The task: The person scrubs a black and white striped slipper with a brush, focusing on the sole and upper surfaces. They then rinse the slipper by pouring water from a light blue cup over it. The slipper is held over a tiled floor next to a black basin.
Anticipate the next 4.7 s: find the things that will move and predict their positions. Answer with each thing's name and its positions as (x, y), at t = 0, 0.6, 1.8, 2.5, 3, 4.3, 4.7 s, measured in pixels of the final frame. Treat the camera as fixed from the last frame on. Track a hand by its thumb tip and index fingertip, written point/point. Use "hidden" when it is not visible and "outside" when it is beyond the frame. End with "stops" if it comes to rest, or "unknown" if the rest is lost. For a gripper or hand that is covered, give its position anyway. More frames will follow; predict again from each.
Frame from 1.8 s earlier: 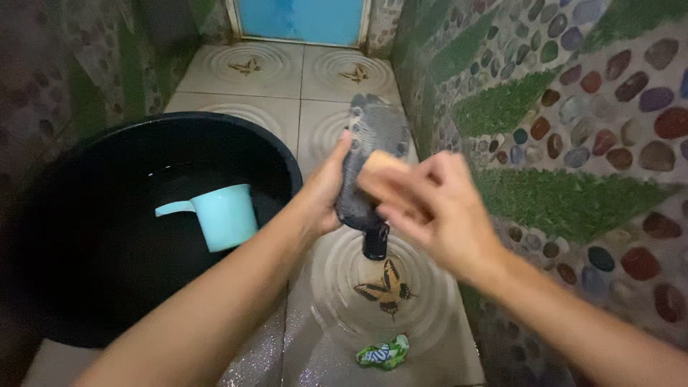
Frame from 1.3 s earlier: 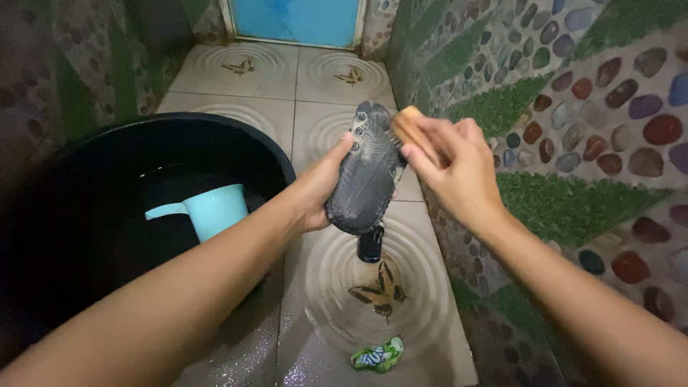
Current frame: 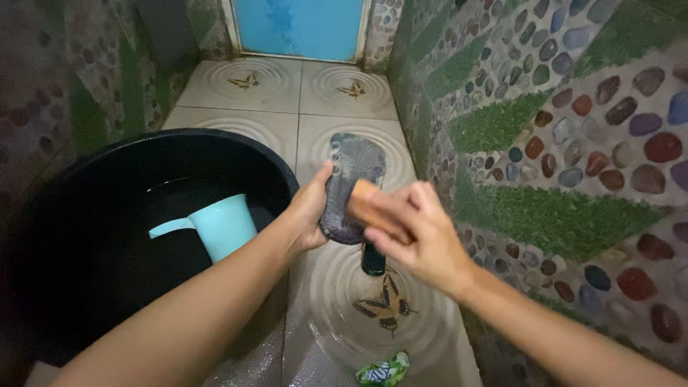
black and white striped slipper: (351, 187) (347, 176) (385, 206) (360, 164) (396, 214) (349, 213) (365, 210)
wooden scrub brush: (377, 211) (378, 202) (437, 151) (352, 199) (424, 138) (368, 182) (404, 155)
left hand: (327, 163)/(362, 179) (323, 152)/(355, 163) (376, 173)/(406, 207) (338, 147)/(376, 170) (388, 183)/(416, 210) (349, 179)/(377, 200) (361, 178)/(385, 207)
right hand: (370, 239)/(373, 200) (369, 229)/(375, 190) (430, 160)/(441, 134) (347, 225)/(352, 184) (417, 146)/(431, 122) (363, 199)/(374, 166) (395, 166)/(411, 140)

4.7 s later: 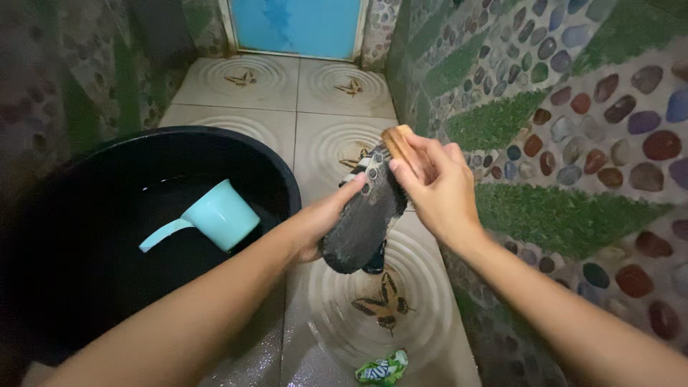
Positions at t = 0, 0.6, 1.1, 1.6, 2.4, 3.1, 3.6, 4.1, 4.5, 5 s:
black and white striped slipper: (365, 210) (358, 185) (352, 183) (387, 208) (392, 227) (355, 198) (388, 222) (350, 186) (393, 213) (342, 176)
wooden scrub brush: (405, 154) (401, 150) (381, 173) (433, 146) (426, 155) (370, 184) (428, 168) (376, 181) (431, 164) (373, 187)
left hand: (362, 178)/(386, 207) (349, 144)/(388, 179) (336, 144)/(377, 165) (383, 171)/(406, 202) (382, 193)/(409, 221) (342, 158)/(380, 183) (387, 180)/(409, 217) (331, 151)/(370, 171) (388, 175)/(412, 206) (323, 145)/(363, 163)
right hand: (396, 165)/(412, 139) (392, 167)/(408, 136) (369, 195)/(381, 160) (423, 152)/(437, 127) (420, 158)/(432, 138) (362, 201)/(375, 163) (428, 159)/(437, 146) (371, 195)/(384, 163) (429, 156)/(439, 144) (367, 196)/(380, 166)

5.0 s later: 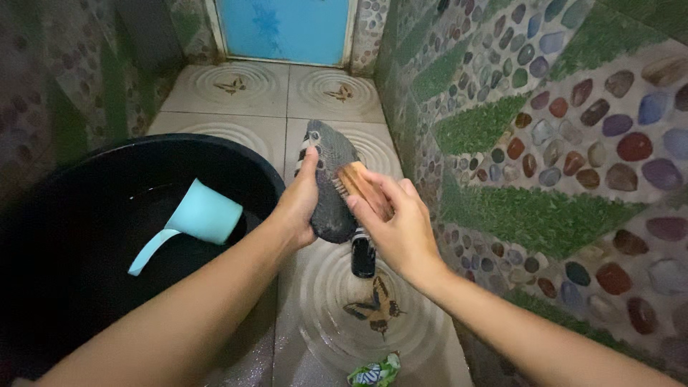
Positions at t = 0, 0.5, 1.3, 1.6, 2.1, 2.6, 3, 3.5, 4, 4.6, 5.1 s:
black and white striped slipper: (331, 181) (381, 210) (333, 177) (349, 182) (365, 204) (355, 188) (377, 216) (330, 164) (345, 164) (352, 202) (365, 218)
wooden scrub brush: (361, 191) (425, 164) (369, 197) (384, 178) (395, 174) (381, 163) (418, 151) (355, 180) (383, 184) (386, 166) (387, 170)
left hand: (312, 150)/(352, 168) (368, 171)/(402, 199) (310, 145)/(346, 158) (326, 148)/(362, 167) (351, 168)/(380, 190) (339, 150)/(373, 174) (374, 179)/(399, 215) (325, 146)/(352, 159) (304, 138)/(328, 149) (330, 149)/(365, 169) (344, 166)/(383, 192)
right hand: (355, 200)/(368, 171) (420, 156)/(431, 141) (363, 198)/(376, 176) (380, 182)/(393, 162) (391, 182)/(405, 157) (372, 173)/(386, 145) (410, 155)/(423, 133) (332, 195)/(368, 161) (360, 192)/(363, 185) (394, 160)/(397, 149) (389, 169)/(396, 156)

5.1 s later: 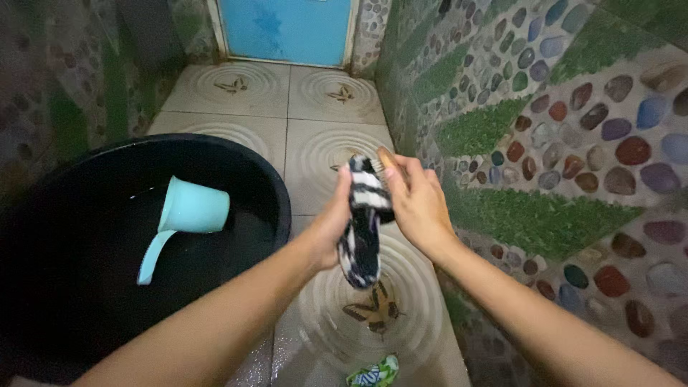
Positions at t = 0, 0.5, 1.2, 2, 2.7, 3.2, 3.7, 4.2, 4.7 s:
black and white striped slipper: (364, 220) (351, 215) (354, 214) (368, 218) (372, 224) (364, 225) (363, 223) (363, 225) (367, 217)
wooden scrub brush: (387, 172) (359, 180) (358, 174) (379, 156) (398, 158) (384, 157) (397, 156) (394, 154) (405, 152)
left hand: (344, 168)/(383, 194) (325, 164)/(367, 179) (327, 158)/(369, 172) (354, 162)/(387, 173) (366, 176)/(392, 198) (365, 172)/(388, 192) (367, 178)/(383, 200) (367, 178)/(385, 193) (376, 182)/(381, 181)
right hand: (389, 172)/(395, 158) (358, 189)/(364, 164) (360, 182)/(366, 154) (378, 160)/(385, 137) (398, 160)/(404, 143) (385, 165)/(390, 142) (394, 165)/(396, 137) (392, 160)/(393, 140) (409, 147)/(406, 144)

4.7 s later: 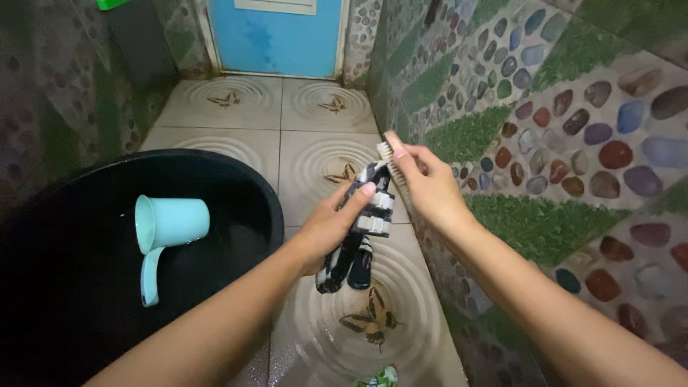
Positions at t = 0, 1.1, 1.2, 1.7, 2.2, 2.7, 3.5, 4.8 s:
black and white striped slipper: (359, 224) (358, 201) (361, 198) (351, 199) (307, 187) (312, 185) (325, 196) (358, 212)
wooden scrub brush: (394, 158) (389, 126) (398, 131) (391, 161) (349, 192) (355, 193) (362, 192) (372, 176)
left hand: (366, 189)/(372, 187) (366, 183)/(366, 160) (366, 177)/(370, 159) (320, 145)/(359, 159) (272, 148)/(294, 149) (268, 148)/(290, 150) (286, 160)/(306, 167) (342, 176)/(357, 178)
right hand: (398, 153)/(396, 151) (393, 131)/(397, 114) (400, 123)/(397, 115) (396, 144)/(382, 151) (355, 191)/(354, 181) (356, 188)/(356, 180) (361, 181)/(357, 175) (370, 180)/(376, 156)

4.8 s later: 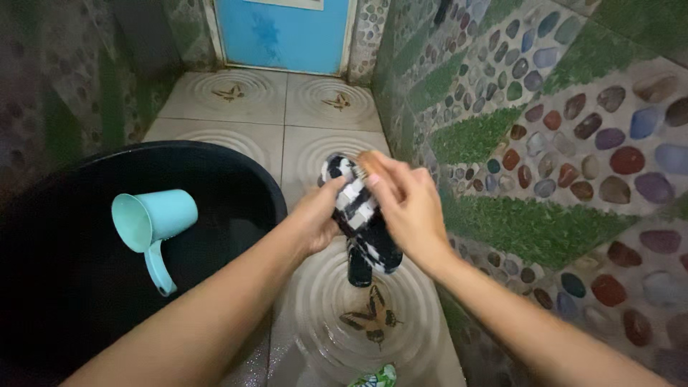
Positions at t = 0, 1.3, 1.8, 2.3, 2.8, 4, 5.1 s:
black and white striped slipper: (360, 212) (354, 223) (364, 222) (357, 214) (329, 200) (356, 203) (357, 200)
wooden scrub brush: (376, 175) (368, 191) (385, 184) (379, 184) (352, 196) (372, 187) (373, 181)
left hand: (346, 175)/(360, 178) (342, 192)/(351, 190) (345, 192)/(351, 192) (336, 188)/(345, 188) (316, 178)/(320, 174) (350, 179)/(354, 183) (350, 185)/(353, 185)
right hand: (374, 180)/(380, 156) (363, 201)/(371, 177) (382, 185)/(388, 168) (377, 188)/(384, 166) (353, 202)/(356, 181) (379, 175)/(370, 170) (370, 189)/(375, 160)

